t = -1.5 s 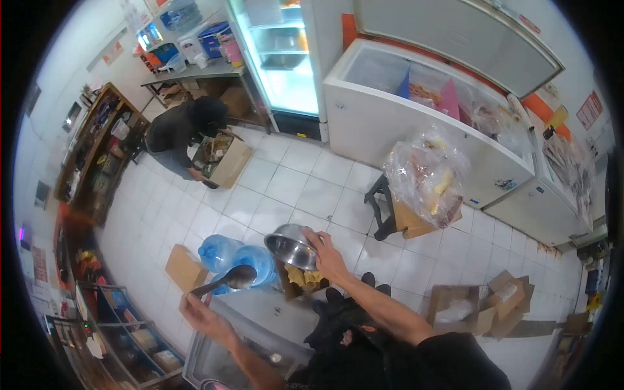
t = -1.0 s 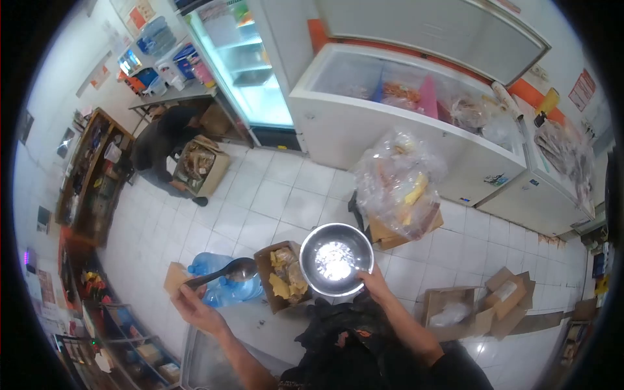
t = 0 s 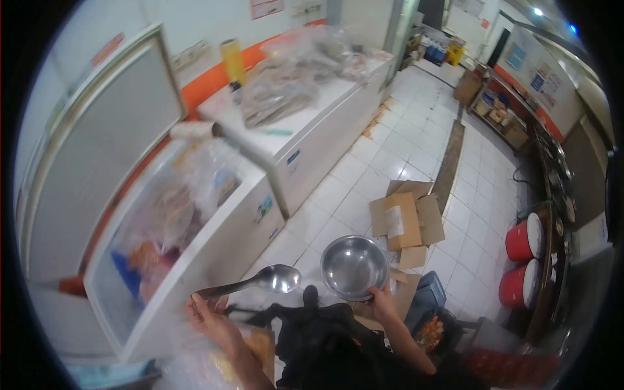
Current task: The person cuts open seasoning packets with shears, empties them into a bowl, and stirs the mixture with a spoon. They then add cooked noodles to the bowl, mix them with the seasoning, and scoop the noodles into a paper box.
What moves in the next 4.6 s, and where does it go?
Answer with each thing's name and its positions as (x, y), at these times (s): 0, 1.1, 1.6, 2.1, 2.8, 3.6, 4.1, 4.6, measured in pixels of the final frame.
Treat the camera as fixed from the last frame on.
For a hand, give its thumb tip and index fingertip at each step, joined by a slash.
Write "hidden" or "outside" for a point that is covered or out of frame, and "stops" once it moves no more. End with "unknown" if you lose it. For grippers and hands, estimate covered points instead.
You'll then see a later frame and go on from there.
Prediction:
stainless steel bowl: (354, 268) (403, 59) (398, 38) (385, 35) (392, 31) stops
metal serving spoon with brown handle: (253, 282) (404, 41) (393, 34) stops
black-handled kitchen shears: hidden hidden hidden hidden hidden (404, 26) (417, 30) (433, 59)
left hand: (192, 296)/(196, 291) (397, 56)/(399, 54) (384, 39)/(383, 40) (387, 41)/(386, 44) (411, 46)/(410, 48) (407, 29)/(402, 26) (420, 31)/(418, 31) (435, 59)/(435, 60)
right hand: (369, 286)/(376, 274) (406, 75)/(409, 78) (403, 48)/(404, 49) (391, 43)/(390, 45) (434, 55)/(434, 57) (429, 35)/(428, 37) (429, 41)/(428, 42) (424, 46)/(421, 47)

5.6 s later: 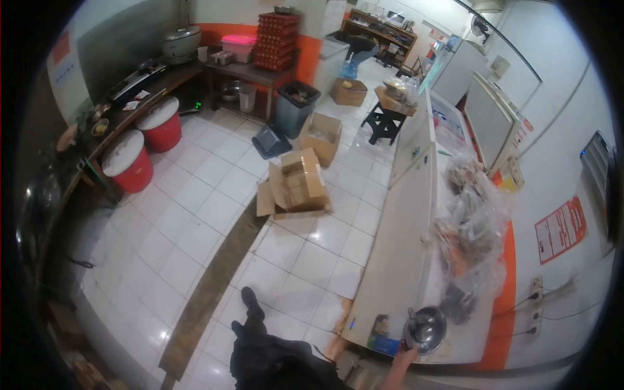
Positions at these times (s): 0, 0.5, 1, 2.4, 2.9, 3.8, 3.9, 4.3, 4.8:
stainless steel bowl: (425, 331) (311, 198) (222, 98) (160, 79) stops
metal serving spoon with brown handle: (417, 323) (305, 200) (216, 104) (157, 84) stops
black-handled kitchen shears: (188, 288) (157, 224) (151, 199) (131, 79) (138, 75) (142, 86) (143, 89) (138, 87) (138, 87)
left hand: (219, 387)/(214, 387) (157, 224)/(158, 234) (150, 194)/(151, 205) (130, 78)/(134, 79) (132, 76)/(135, 77) (130, 96)/(126, 99) stops
right hand: (416, 344)/(412, 341) (316, 225)/(312, 225) (228, 112)/(232, 113) (165, 78)/(168, 79) (141, 72)/(141, 78) (140, 85)/(143, 87) (142, 88)/(144, 89) (132, 94)/(131, 95) (137, 96)/(135, 96)

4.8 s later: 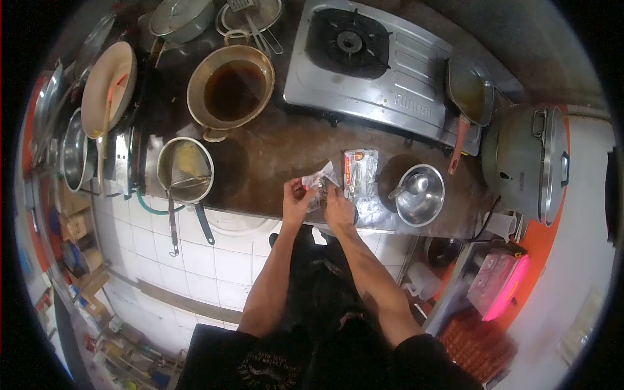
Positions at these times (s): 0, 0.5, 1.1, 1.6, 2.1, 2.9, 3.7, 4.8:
black-handled kitchen shears: (352, 200) (352, 200) (352, 200) (352, 200) (359, 199) (444, 277) (485, 272) (479, 251)
silver foil seasoning sachet: hidden (322, 193) (355, 185) (376, 209) stops
clear orange and dark sauce sachet: hidden hidden (328, 179) (317, 181) (318, 170) (449, 223) (489, 238) (479, 239)
left hand: (311, 187)/(303, 182) (308, 185)/(310, 181) (308, 177)/(297, 169) (318, 188)/(305, 173) (315, 182)/(306, 177) (449, 232)/(446, 216) (490, 243)/(484, 232) (482, 231)/(478, 229)
right hand: (327, 203)/(331, 184) (325, 201)/(328, 183) (356, 187)/(362, 182) (373, 214)/(392, 213) (344, 218)/(359, 204) (420, 289)/(425, 271) (472, 280)/(469, 275) (472, 257)/(468, 257)

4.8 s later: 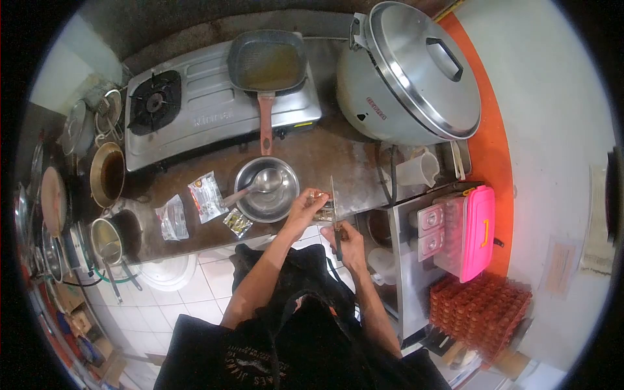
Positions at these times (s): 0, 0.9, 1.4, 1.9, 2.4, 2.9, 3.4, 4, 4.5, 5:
black-handled kitchen shears: (335, 219) (319, 201) stops
clear orange and dark sauce sachet: (322, 207) (281, 212) (271, 207) (270, 205) (270, 205) (272, 209) (269, 207) (271, 211) (310, 202) hidden
left hand: (325, 195)/(325, 195) (277, 201)/(278, 200) (271, 206)/(271, 205) (272, 204)/(274, 206) (269, 202)/(276, 204) (270, 204)/(280, 205) (271, 203)/(276, 202) (264, 201)/(272, 201) (235, 223)/(229, 221) (231, 221)/(220, 217)
right hand: (323, 230)/(329, 232) (315, 219)/(332, 201) (282, 208)/(287, 207) (280, 210)/(282, 206) (279, 211)/(281, 208) (277, 212)/(277, 215) (271, 210)/(275, 206) (266, 214)/(267, 206) (308, 198)/(311, 198) (303, 217)/(323, 197)

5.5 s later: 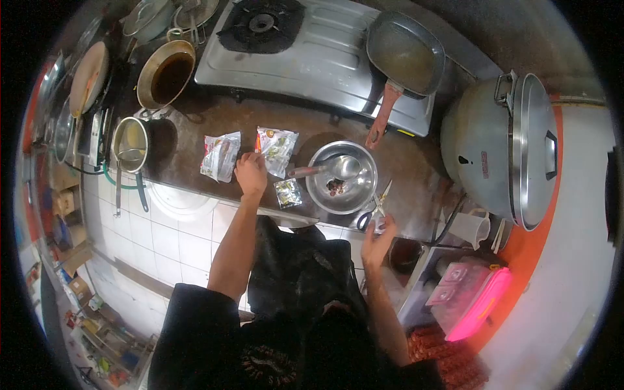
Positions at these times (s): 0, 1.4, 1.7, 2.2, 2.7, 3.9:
black-handled kitchen shears: (378, 205) (378, 205) (378, 205) (378, 205) (381, 209) (372, 282)
white instant noodle wrapper: (276, 151) (250, 157) (240, 135) (235, 126) stops
clear orange and dark sauce sachet: hidden (252, 157) (251, 169) (259, 173) (255, 195) (377, 231)
silver foil seasoning sachet: hidden (278, 155) (286, 167) (281, 186) (293, 173) (293, 173)
left hand: (265, 160)/(258, 154) (234, 153)/(230, 155) (229, 144)/(222, 144) (252, 175)/(243, 171) (256, 197)/(255, 181) (385, 235)/(386, 210)
right hand: (372, 223)/(384, 216) (262, 156)/(266, 158) (266, 173)/(271, 172) (269, 182)/(273, 182) (367, 225)/(393, 217) (363, 295)/(370, 282)

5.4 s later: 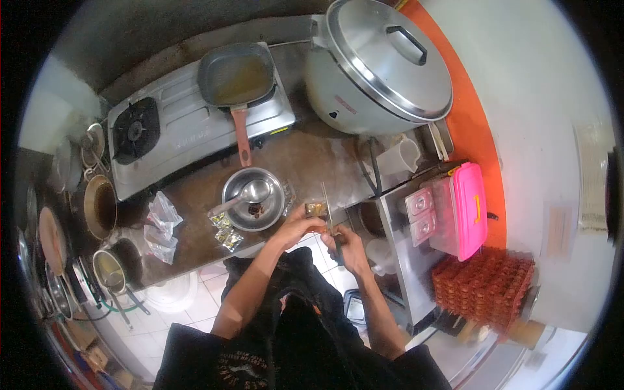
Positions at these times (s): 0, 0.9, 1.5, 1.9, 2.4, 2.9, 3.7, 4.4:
black-handled kitchen shears: (331, 225) (308, 200) stops
clear orange and dark sauce sachet: (316, 214) (254, 217) (260, 218) (255, 220) (261, 219) (259, 221) (261, 226) (260, 233)
left hand: (322, 219)/(321, 204) (247, 217)/(257, 211) (250, 222)/(256, 221) (254, 221)/(256, 219) (254, 214)/(257, 216) (252, 215)/(263, 214) (260, 214)/(264, 214) (208, 228)/(211, 226)
right hand: (321, 237)/(328, 238) (275, 214)/(286, 212) (265, 221)/(268, 216) (260, 223)/(260, 218) (261, 222)/(265, 219) (264, 220)/(269, 220) (259, 226)/(258, 219) (250, 233)/(257, 230)

